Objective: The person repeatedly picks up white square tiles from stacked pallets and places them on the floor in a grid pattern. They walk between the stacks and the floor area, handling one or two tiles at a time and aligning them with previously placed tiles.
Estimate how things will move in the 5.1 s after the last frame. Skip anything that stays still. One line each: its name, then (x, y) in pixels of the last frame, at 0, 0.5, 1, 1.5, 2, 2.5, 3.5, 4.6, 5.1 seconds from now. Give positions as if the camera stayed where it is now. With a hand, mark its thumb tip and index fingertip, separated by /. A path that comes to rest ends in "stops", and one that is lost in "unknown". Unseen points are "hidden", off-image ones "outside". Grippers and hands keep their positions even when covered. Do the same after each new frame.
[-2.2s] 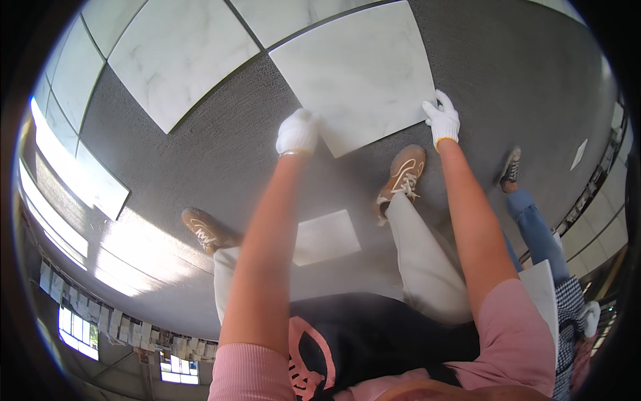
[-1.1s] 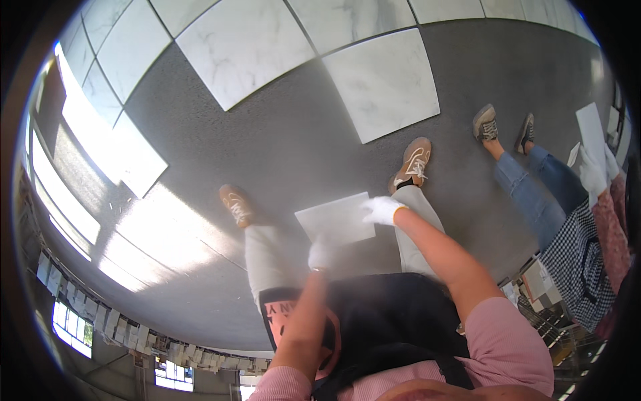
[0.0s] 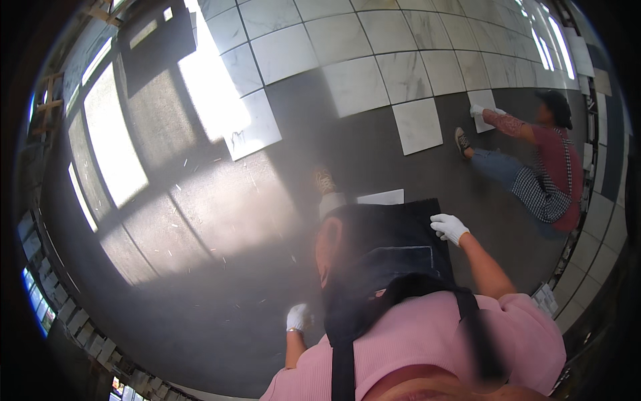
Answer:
left hand: (303, 304)/(305, 309) (256, 259)/(253, 257) (289, 266)/(282, 258) (303, 254)/(298, 249) (349, 263)/(345, 257) (390, 263)/(384, 259) (458, 339)/(456, 338) (472, 342)/(473, 340) (480, 330)/(479, 329)
right hand: (432, 225)/(431, 220) (425, 274)/(422, 267) (385, 338)/(383, 334) (324, 340)/(324, 337) (339, 345)/(337, 342) (365, 346)/(365, 342) (374, 347)/(371, 345) (417, 361)/(413, 361) (465, 360)/(465, 360)

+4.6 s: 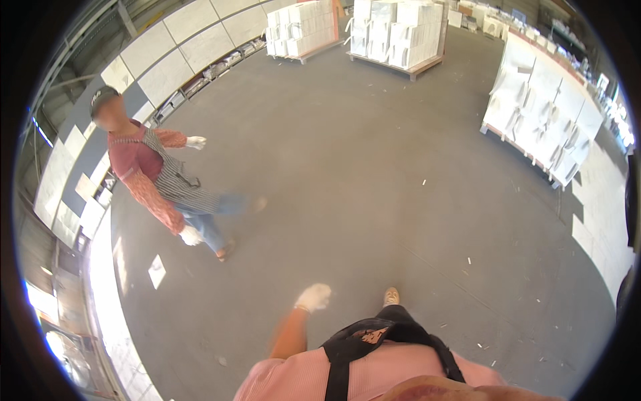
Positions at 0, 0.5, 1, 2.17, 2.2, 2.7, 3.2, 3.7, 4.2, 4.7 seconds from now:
left hand: (326, 300)/(323, 299) (284, 321)/(285, 326) (272, 192)/(273, 194) (297, 118)/(298, 118) (298, 116)/(300, 116) (300, 91)/(301, 94) (291, 81)/(291, 82) (285, 83)/(285, 84) (266, 87)/(265, 89) (253, 70)/(253, 72)
right hand: (437, 358)/(440, 361) (409, 190)/(410, 181) (421, 252)/(424, 254) (392, 157)/(396, 162) (392, 156)/(396, 161) (361, 62)/(363, 62) (368, 82)/(372, 85) (331, 53)/(334, 54) (305, 57)/(305, 58) (305, 54)/(304, 57)

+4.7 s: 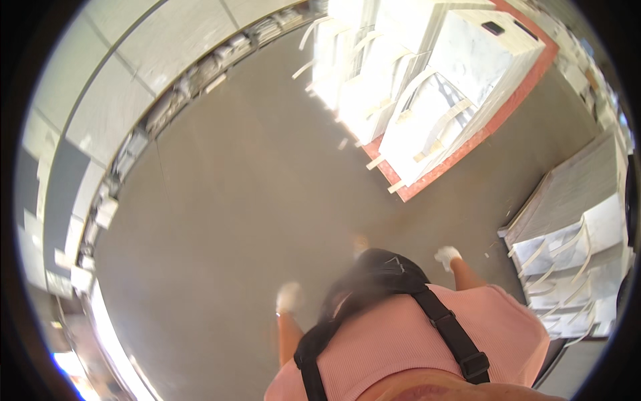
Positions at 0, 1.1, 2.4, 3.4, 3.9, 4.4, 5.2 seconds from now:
plain white square tile: hidden (406, 26) (415, 32) (374, 51) (281, 70) (267, 91) (256, 79)
left hand: (300, 290)/(298, 290) (267, 132)/(268, 135) outside (347, 14)/(350, 13) (286, 31)/(287, 34) (270, 54)/(269, 60) (265, 46)/(264, 55)
right hand: (448, 269)/(440, 261) (377, 194)/(383, 191) (436, 26)/(447, 16) (375, 46)/(384, 48) (292, 66)/(295, 66) (339, 47)/(348, 46) (427, 13)/(431, 4)

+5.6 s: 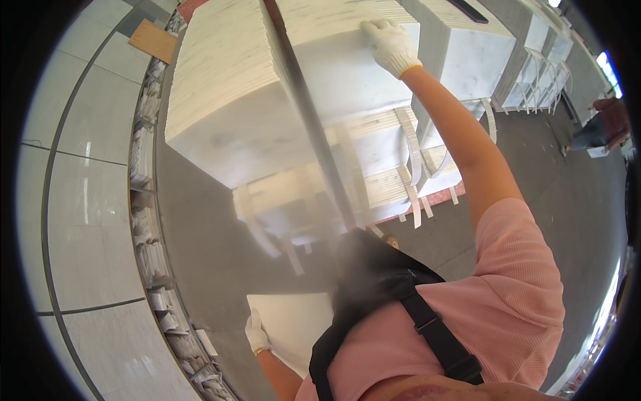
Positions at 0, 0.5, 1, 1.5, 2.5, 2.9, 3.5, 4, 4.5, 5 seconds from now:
plain white square tile: (292, 327) (308, 326) (302, 324) (290, 325) (305, 288) (381, 284) (490, 253) (523, 252) (542, 276) (540, 295)
grey-streaked white square tile: (357, 73) (355, 73) (356, 75) (366, 100) (466, 325) (465, 358) (464, 372) (464, 369) (479, 378) (463, 385)
left hand: (252, 310)/(262, 313) (266, 311)/(275, 313) (258, 309)/(267, 310) (249, 307)/(258, 309) (306, 243)/(302, 242) (423, 246)/(408, 235) (523, 242)/(511, 237) (549, 249)/(540, 245) (560, 273)/(552, 268) (559, 282)/(555, 278)
right hand: (378, 41)/(364, 25) (381, 41)/(364, 27) (389, 39)/(373, 26) (405, 95)/(401, 84) (482, 355)/(481, 346) (465, 399)/(472, 389) outside/(463, 398) (463, 397)/(464, 394) (480, 399)/(477, 396) (472, 391)/(470, 391)

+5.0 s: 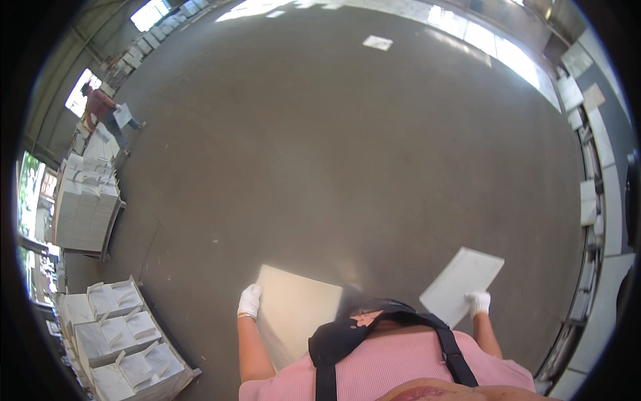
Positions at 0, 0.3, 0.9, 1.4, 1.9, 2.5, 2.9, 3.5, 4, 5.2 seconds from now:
plain white square tile: (295, 311) (286, 262) (284, 163) (266, 114) (261, 74) (261, 43) (257, 30) (262, 16) (265, 10) (264, 3)
grey-streaked white square tile: (461, 287) (457, 285) (421, 163) (392, 118) (353, 84) (329, 44) (323, 39) (316, 15) (315, 15) (305, 3)
left hand: (258, 285)/(258, 285) (254, 229)/(255, 232) (253, 133)/(254, 144) (248, 95)/(248, 102) (244, 62)/(243, 72) (251, 34)/(250, 40) (248, 23)/(248, 30) (256, 11)/(257, 15) (258, 5)/(258, 9) (258, 0)/(258, 4)
right hand: (467, 294)/(468, 296) (453, 302)/(455, 303) (450, 165)/(454, 167) (420, 126)/(425, 129) (361, 84)/(364, 88) (332, 44)/(335, 46) (325, 37)/(328, 40) (318, 13)/(320, 14) (316, 14)/(318, 16) (307, 0)/(308, 2)

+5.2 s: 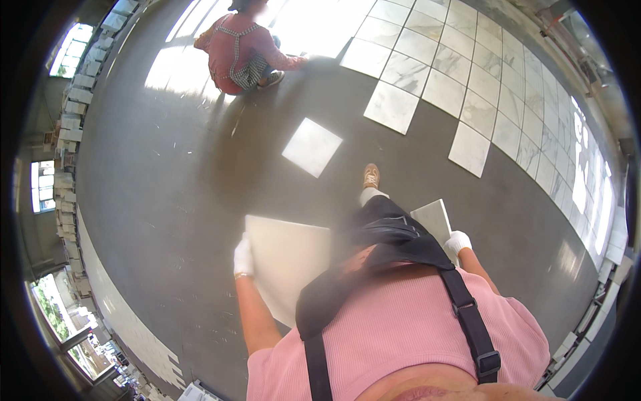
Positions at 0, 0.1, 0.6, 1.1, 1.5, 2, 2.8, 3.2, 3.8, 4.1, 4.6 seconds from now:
plain white square tile: (286, 263) (277, 258) (275, 231) (258, 201) (252, 189) (245, 187) (242, 158) (243, 141) (240, 130) (231, 128) (259, 131)
grey-streaked white square tile: (434, 226) (433, 219) (430, 165) (426, 134) (424, 129) (419, 124) (410, 120) (413, 120) (403, 132) (386, 156) (379, 166)
left hand: (244, 234)/(253, 237) (235, 229)/(244, 231) (237, 195)/(244, 202) (231, 165)/(241, 174) (229, 156)/(240, 164) (222, 155)/(233, 164) (222, 121)/(230, 133) (225, 106)/(233, 119) (229, 91)/(234, 104) (239, 94)/(239, 106) (275, 101)/(270, 113)
right hand: (448, 243)/(447, 240) (447, 236)/(446, 234) (444, 173)/(442, 170) (438, 142)/(441, 144) (440, 134)/(441, 135) (433, 131)/(435, 132) (416, 128)/(421, 130) (419, 126)/(425, 128) (408, 142)/(414, 142) (390, 164)/(396, 167) (376, 176)/(379, 176)

